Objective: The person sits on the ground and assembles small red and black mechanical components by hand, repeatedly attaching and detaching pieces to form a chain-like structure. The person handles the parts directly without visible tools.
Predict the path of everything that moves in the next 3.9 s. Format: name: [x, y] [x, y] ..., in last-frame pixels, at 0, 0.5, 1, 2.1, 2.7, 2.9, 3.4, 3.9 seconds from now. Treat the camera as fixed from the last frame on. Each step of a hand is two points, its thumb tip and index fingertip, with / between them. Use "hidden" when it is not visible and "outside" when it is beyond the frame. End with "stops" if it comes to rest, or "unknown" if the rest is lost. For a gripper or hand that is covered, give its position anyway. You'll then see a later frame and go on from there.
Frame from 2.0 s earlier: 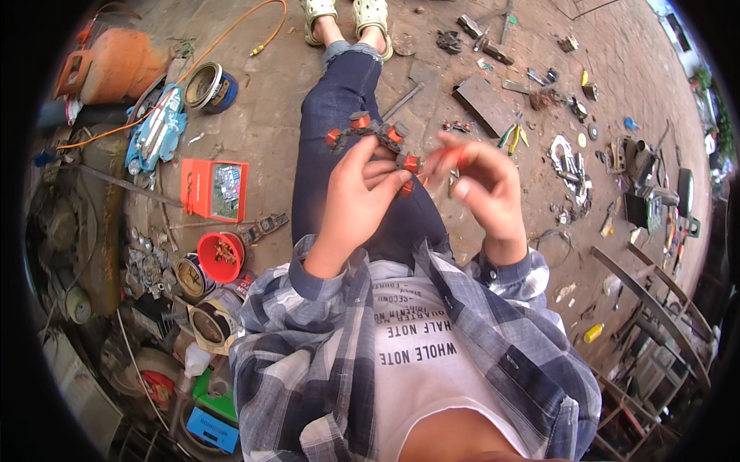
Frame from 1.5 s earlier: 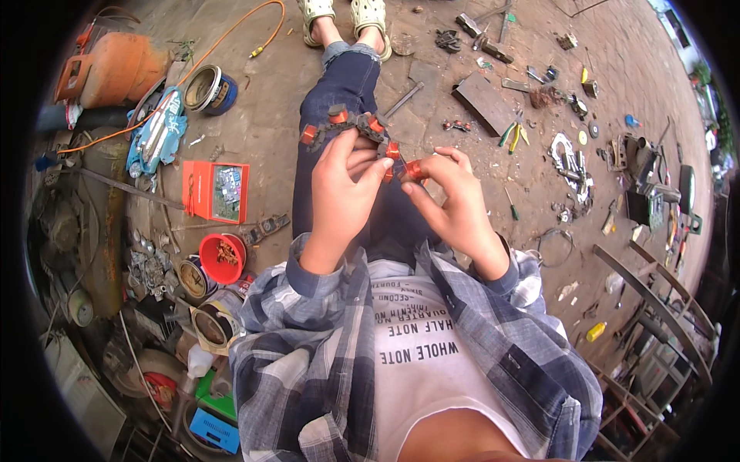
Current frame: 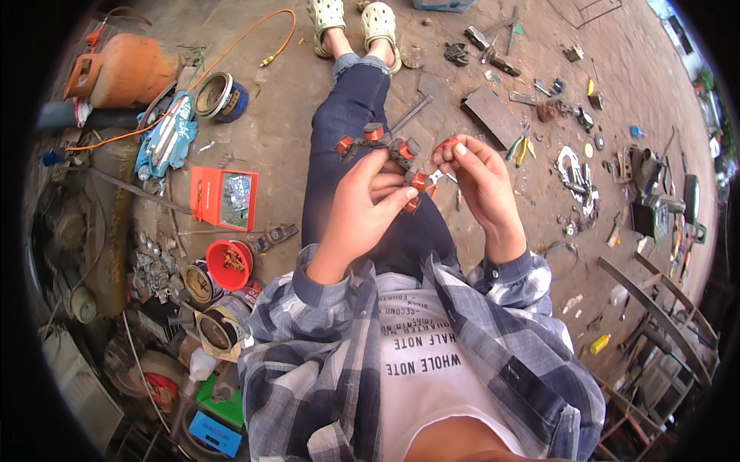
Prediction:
black stator piece with copper windings: [388, 147] [373, 147] [366, 138] [351, 144] [385, 147] [397, 155] [389, 144] [388, 147]
small coil of copper wire: [449, 144] [467, 159] [421, 209] [548, 105] [511, 142] [469, 134] [466, 139] [450, 176]
left hand: [409, 191]/[403, 156] [398, 177]/[391, 159] [398, 174]/[390, 154] [380, 167]/[372, 146] [408, 189]/[401, 157] [417, 205]/[407, 165] [413, 187]/[406, 158] [412, 187]/[403, 162]
right hand: [457, 149]/[447, 160] [476, 184]/[458, 179] [427, 213]/[426, 207] [569, 133]/[548, 87] [529, 202]/[495, 146] [463, 167]/[459, 141] [471, 189]/[452, 140] [444, 198]/[443, 188]

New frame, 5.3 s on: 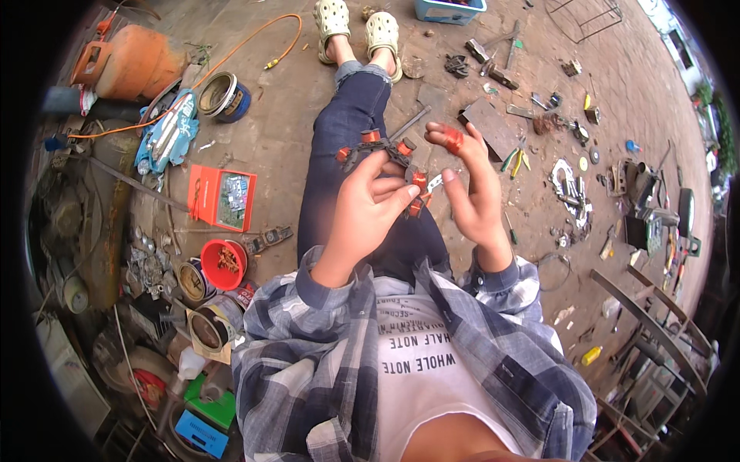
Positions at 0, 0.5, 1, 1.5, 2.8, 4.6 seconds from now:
black stator piece with copper windings: [387, 149] [373, 146] [387, 151] [350, 145] [354, 144] [374, 153]
small coil of copper wire: [452, 140] [445, 142] [460, 140] [441, 239] [413, 227] [478, 135]
left hand: [414, 187]/[409, 159] [399, 184]/[394, 159] [406, 192]/[396, 165] [380, 168]/[373, 154] [383, 176]/[374, 156] [390, 191]/[381, 158]
right hand: [449, 173]/[436, 137] [439, 176]/[439, 152] [468, 144]/[456, 159] [458, 235]/[452, 248] [421, 233]/[424, 229] [462, 185]/[450, 161]

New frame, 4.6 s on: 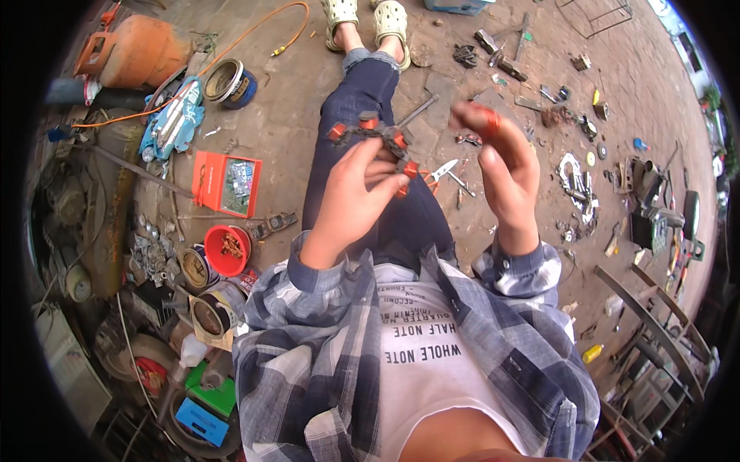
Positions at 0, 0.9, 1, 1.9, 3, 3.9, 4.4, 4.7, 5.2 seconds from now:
black stator piece with copper windings: [383, 136] [375, 137] [353, 126] [313, 118] [364, 127] [371, 130] [383, 138] [347, 127] [379, 142]
small coil of copper wire: [489, 120] [460, 135] [459, 142] [451, 205] [509, 125] [432, 109] [451, 130] [463, 108] [483, 70]
left hand: [398, 176]/[390, 142] [394, 182]/[390, 143] [380, 166]/[374, 129] [340, 137]/[329, 115] [388, 163]/[382, 134] [394, 174]/[389, 134] [397, 182]/[394, 148] [372, 157]/[365, 125] [392, 188]/[391, 155]
right hand: [472, 170]/[461, 145] [459, 143]/[462, 143] [446, 182]/[450, 181] [455, 210]/[457, 207] [530, 181]/[492, 133] [436, 141]/[428, 118] [452, 141]/[452, 142] [442, 175]/[445, 175] [501, 76]/[486, 90]

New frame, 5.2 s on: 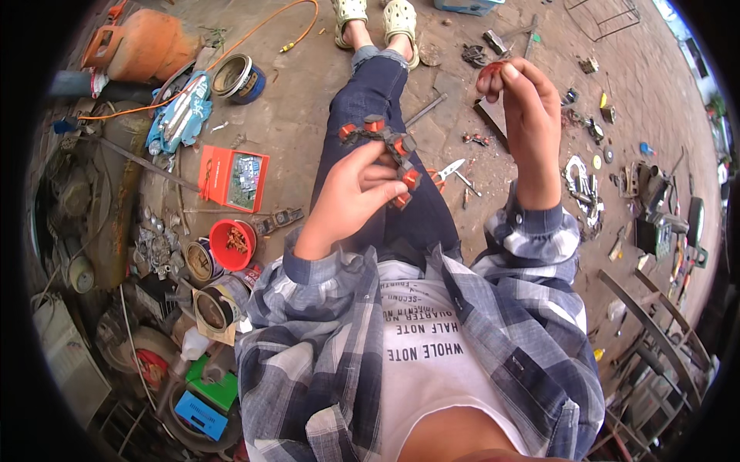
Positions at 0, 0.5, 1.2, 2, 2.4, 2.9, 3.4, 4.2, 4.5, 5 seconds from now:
black stator piece with copper windings: [386, 140] [342, 123] [358, 124] [363, 120] [384, 126] [379, 120] [344, 118] [362, 120] [373, 125] [366, 123]
small coil of copper wire: [490, 70] [504, 214] [444, 191] [433, 179] [472, 125] [431, 140] [440, 143] [414, 136] [413, 166] [449, 138]
left hand: [398, 186]/[398, 153] [363, 135]/[355, 115] [385, 158]/[378, 130] [393, 157]/[384, 129] [410, 165]/[404, 136] [403, 161]/[398, 132] [382, 145]/[370, 118] [396, 154]/[386, 126] [396, 160]/[384, 134] [392, 154]/[383, 116]
right hand: [508, 77]/[493, 90] [516, 213]/[509, 221] [444, 204]/[446, 193] [429, 194]/[432, 186] [488, 147]/[460, 122] [424, 174]/[426, 141] [457, 151]/[430, 130] [417, 163]/[413, 141] [417, 174]/[416, 169] [465, 135]/[452, 149]

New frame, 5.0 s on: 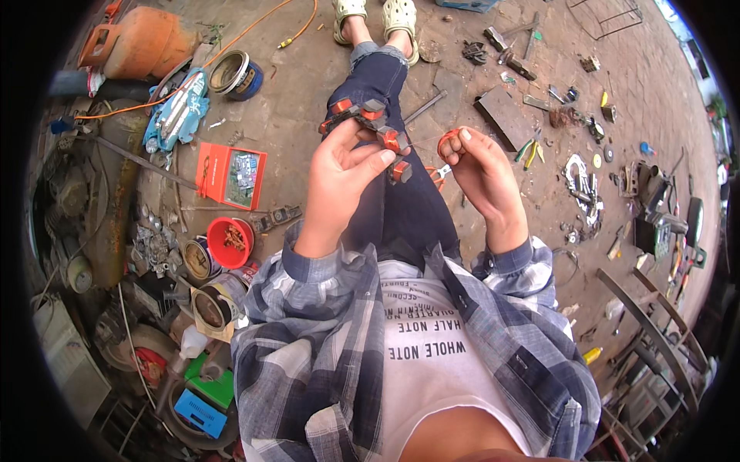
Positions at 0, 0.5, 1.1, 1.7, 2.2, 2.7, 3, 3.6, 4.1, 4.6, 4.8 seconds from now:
black stator piece with copper windings: [365, 120] [368, 126] [384, 140] [364, 127] [355, 121] [359, 124] [374, 128] [386, 128] [367, 123] stops
small coil of copper wire: [450, 136] [464, 131] [500, 116] [449, 187] [419, 163] [437, 187] [462, 127] [448, 123] [415, 163] [433, 162] [443, 161]
left hand: [392, 152]/[382, 113] [393, 163]/[383, 121] [407, 182]/[402, 147] [392, 167]/[386, 138] [388, 158]/[379, 130] [389, 160]/[382, 129] [397, 163]/[390, 140] [406, 167]/[400, 136] [387, 158]/[376, 130] [396, 161]/[390, 131] [392, 160]/[383, 134]
right hand: [467, 134]/[453, 148] [485, 125]/[470, 122] [527, 122]/[511, 101] [503, 181]/[448, 191] [416, 179]/[418, 164] [441, 182]/[443, 193] [470, 164]/[436, 128] [466, 143]/[432, 122] [409, 184]/[416, 163] [437, 185]/[440, 196] [466, 179]/[428, 175]

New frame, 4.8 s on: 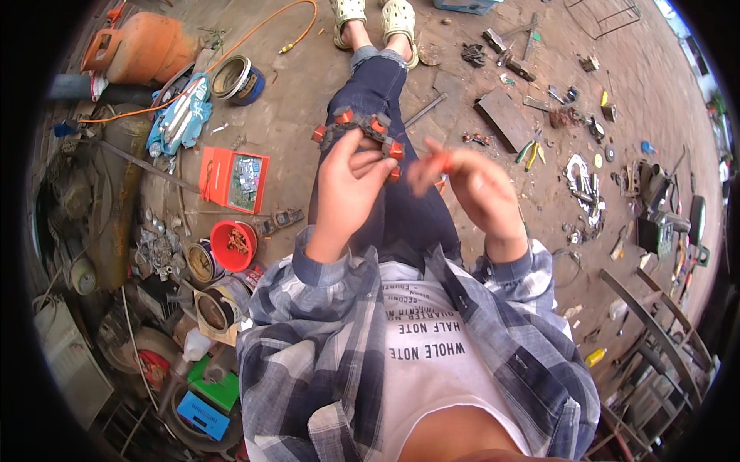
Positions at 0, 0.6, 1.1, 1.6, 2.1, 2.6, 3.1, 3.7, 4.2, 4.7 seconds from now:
black stator piece with copper windings: [363, 126] [384, 128] [372, 119] [339, 120] [374, 122] [382, 127] [352, 121] [340, 121] [356, 127] [374, 129]
small coil of copper wire: [441, 162] [440, 127] [424, 133] [443, 140] [464, 109] [434, 120] [406, 173] [420, 234] [426, 188] [419, 159]
left hand: [392, 162]/[383, 137] [400, 166]/[395, 140] [398, 160]/[390, 128] [380, 141]/[367, 127] [404, 157]/[395, 132] [405, 165]/[396, 141] [382, 152]/[369, 129] [374, 148]/[363, 126] [384, 162]/[377, 135] [396, 172]/[389, 142]
right hand: [463, 178]/[426, 175] [491, 124]/[429, 131] [433, 157]/[415, 128] [443, 164]/[432, 128] [462, 140]/[444, 107] [434, 140]/[434, 128] [415, 185]/[417, 179] [437, 244]/[427, 239] [431, 203]/[429, 192] [421, 183]/[420, 165]

